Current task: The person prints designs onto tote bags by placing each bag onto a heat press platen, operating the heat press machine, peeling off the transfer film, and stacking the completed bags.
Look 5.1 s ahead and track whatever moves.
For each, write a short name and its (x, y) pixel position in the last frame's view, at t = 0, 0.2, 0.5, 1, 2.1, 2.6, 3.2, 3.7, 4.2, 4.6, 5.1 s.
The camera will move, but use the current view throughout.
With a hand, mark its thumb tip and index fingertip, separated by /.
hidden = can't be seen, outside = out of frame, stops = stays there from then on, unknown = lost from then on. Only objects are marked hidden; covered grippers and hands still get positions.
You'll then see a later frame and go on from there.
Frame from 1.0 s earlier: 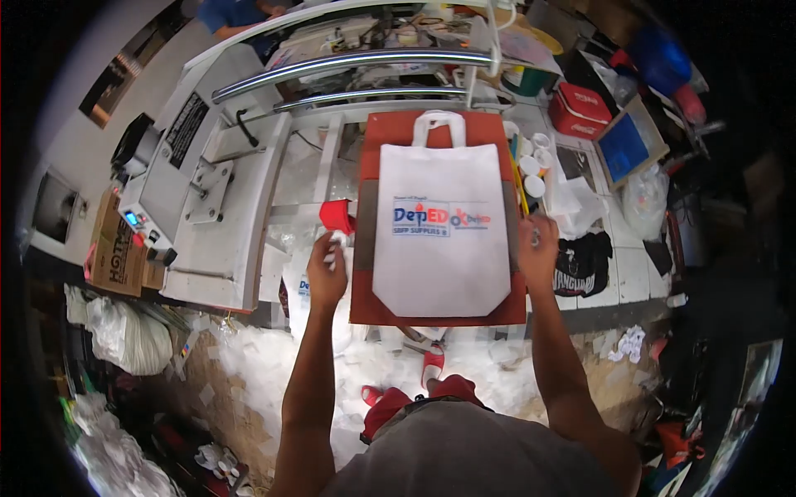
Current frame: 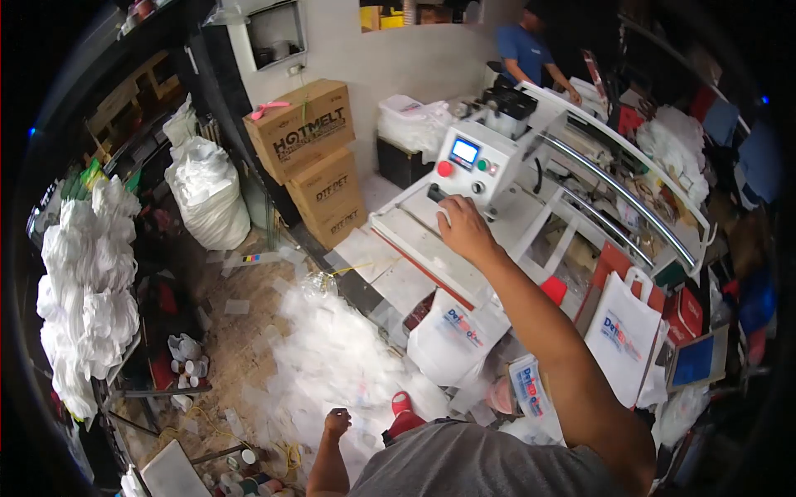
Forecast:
white heat press head with control panel: (463, 205) (468, 203) (468, 198) (473, 194) hidden (571, 274) (626, 321) (643, 336) stops
left hand: (346, 408)/(347, 409) (331, 406)/(332, 408) (338, 432)/(336, 434) (330, 424)/(333, 427) outside (366, 453)/(369, 453) (355, 370)/(356, 370) (358, 377)/(360, 379) (329, 321)/(330, 321) (309, 304)/(309, 307) (318, 297)/(319, 300)
right hand: (444, 213)/(447, 205) (435, 200)/(442, 194) (431, 198)/(437, 194) (437, 197)/(440, 194) (387, 274)/(382, 261) (562, 292)/(571, 293) (622, 337)/(627, 346) (590, 320)/(593, 322) (499, 220)/(507, 220) (489, 219)/(497, 218) (352, 226)/(357, 222)

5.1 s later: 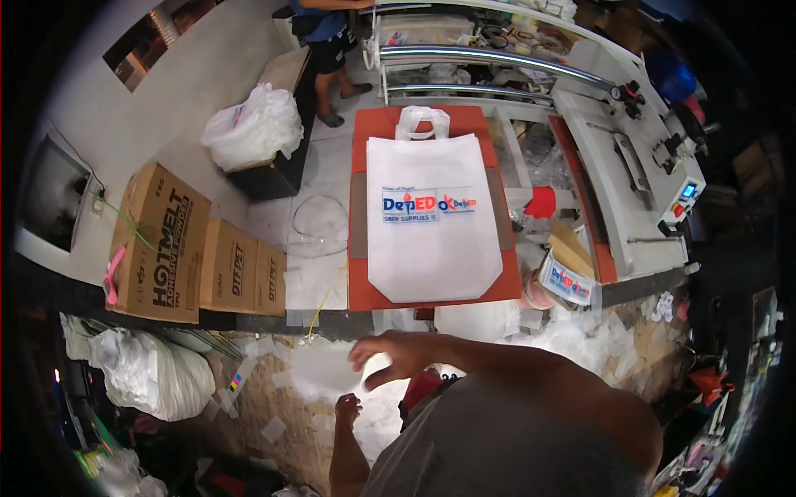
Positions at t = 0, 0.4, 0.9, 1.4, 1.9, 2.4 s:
white printed tote bag: (476, 319) (476, 319) (476, 319) (476, 319) (481, 287) (492, 330)
left hand: (354, 393)/(356, 392) (380, 405)/(382, 408) (398, 396)/(396, 393) (416, 447)/(415, 447) (432, 438)/(428, 436) (448, 339)/(445, 343)
right hand: (374, 368)/(369, 353) (659, 235)/(667, 233) (673, 232)/(679, 227) (510, 301)/(519, 298) (504, 301)/(510, 299) (533, 335)/(528, 335)

